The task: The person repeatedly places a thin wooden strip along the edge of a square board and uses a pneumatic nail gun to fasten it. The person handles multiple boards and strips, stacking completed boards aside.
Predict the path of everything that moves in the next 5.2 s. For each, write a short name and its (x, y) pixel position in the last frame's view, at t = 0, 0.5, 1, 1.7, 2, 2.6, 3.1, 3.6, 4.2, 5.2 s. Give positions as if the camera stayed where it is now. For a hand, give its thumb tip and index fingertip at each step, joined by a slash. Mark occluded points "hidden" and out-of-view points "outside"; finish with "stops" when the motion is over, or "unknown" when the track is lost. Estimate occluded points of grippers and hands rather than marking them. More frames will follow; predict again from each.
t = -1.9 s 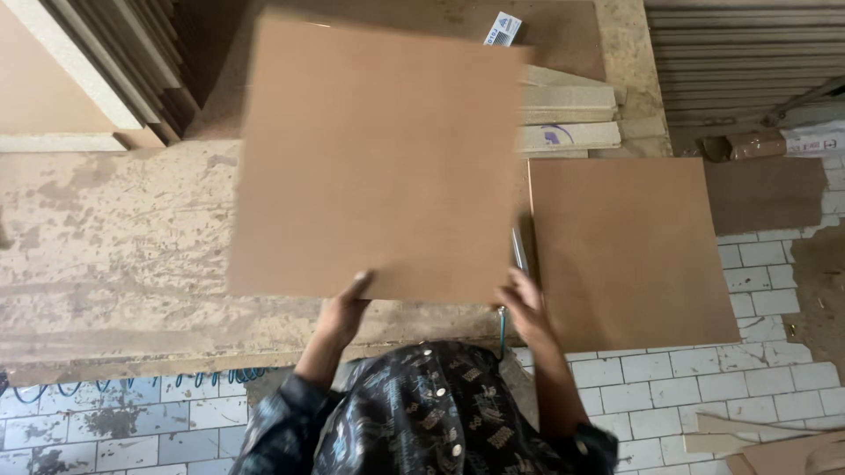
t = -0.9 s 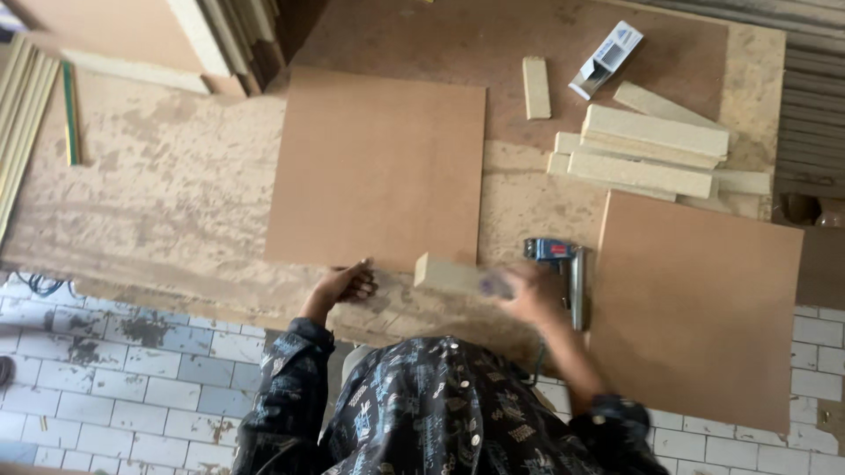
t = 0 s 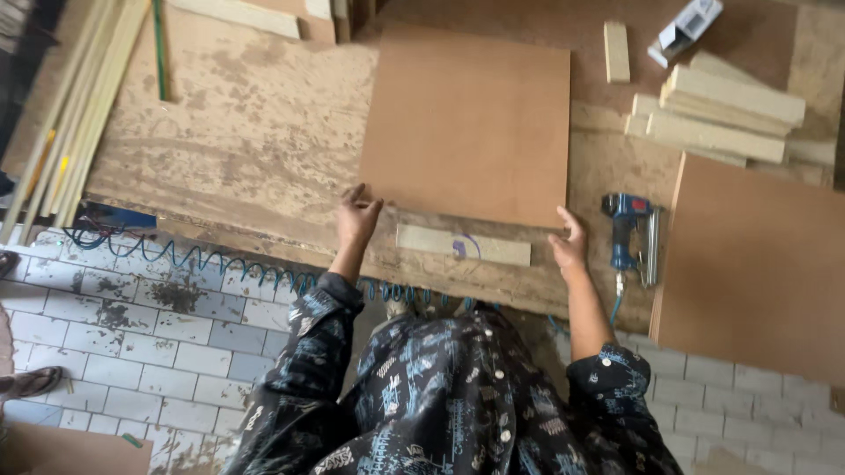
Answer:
square brown board: (469, 125) (463, 152) (466, 149) (470, 146) (470, 149) (455, 151) (452, 146) (454, 146) (457, 156) (464, 150)
blue pneumatic nail gun: (629, 230) (629, 230) (629, 230) (629, 230) (632, 225) (521, 262) (492, 261) (530, 254) (628, 226) (628, 226)
left hand: (379, 201)/(361, 187) (399, 253)/(378, 232) (397, 245)/(376, 234) (400, 244)/(366, 223) (418, 260)/(392, 222) (447, 261)/(447, 227) (448, 259)/(449, 224) (448, 259)/(449, 224) (456, 289)/(453, 278) (361, 179)/(362, 175)
right hand: (547, 231)/(558, 200) (526, 263)/(547, 240) (532, 259)/(548, 245) (537, 260)/(558, 244) (602, 254)/(632, 228) (519, 286)/(523, 282) (498, 285)/(511, 277) (533, 277)/(547, 257) (531, 236)/(561, 224) (660, 193)/(678, 171)

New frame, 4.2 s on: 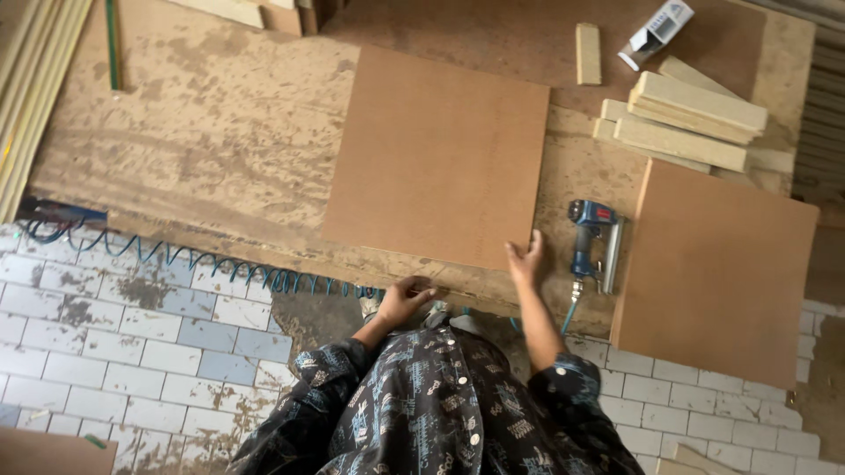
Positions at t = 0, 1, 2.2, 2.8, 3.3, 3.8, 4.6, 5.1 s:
square brown board: (438, 158) (445, 153) (450, 136) (450, 136) (451, 136) (448, 139) (453, 139) (456, 138)
left hand: (431, 290)/(429, 279) (341, 177)/(343, 172) (402, 248)/(406, 240) (406, 267)/(425, 250) (384, 250)/(359, 204) (376, 240)/(354, 205) (376, 231)/(357, 214) (378, 232)/(361, 215)
right hand: (507, 241)/(536, 230) (630, 205)/(647, 185) (451, 237)/(450, 233) (459, 279)/(459, 277) (515, 272)/(546, 244) (510, 267)/(528, 239) (505, 261)/(527, 249) (508, 257)/(529, 251)

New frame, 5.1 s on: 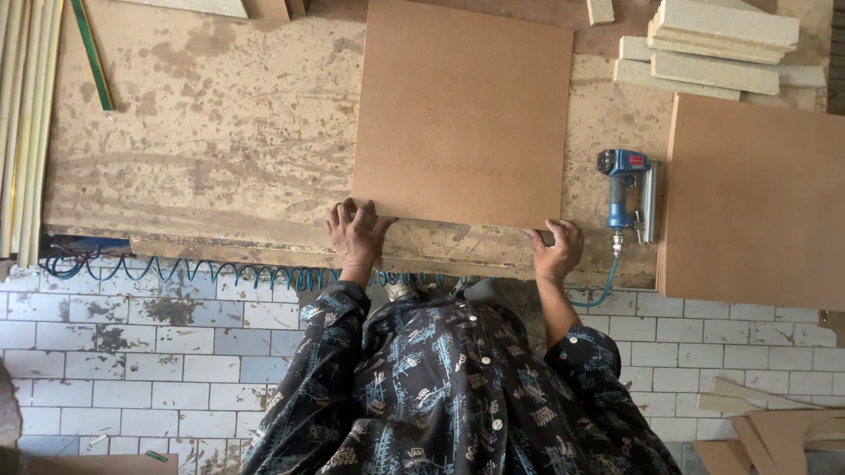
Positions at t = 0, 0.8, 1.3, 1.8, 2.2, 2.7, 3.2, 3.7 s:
square brown board: (462, 115) (467, 118) (448, 121) (440, 122) (435, 129) (440, 129) (444, 134) (429, 137)
blue pneumatic nail gun: (626, 186) (626, 186) (608, 197) (515, 235) (467, 239) (492, 242) (578, 217) (611, 197)
left hand: (391, 222)/(371, 207) (394, 224)/(374, 210) (436, 241)/(423, 204) (435, 241)/(428, 213) (436, 242)/(428, 212) (439, 241)/(432, 211) (439, 242)/(432, 213) (447, 253)/(439, 245)
right hand: (527, 232)/(548, 224) (528, 236)/(551, 228) (582, 222)/(616, 197) (511, 255)/(516, 245) (470, 259)/(478, 251) (494, 262)/(502, 253) (570, 239)/(588, 220) (505, 219)/(535, 201)

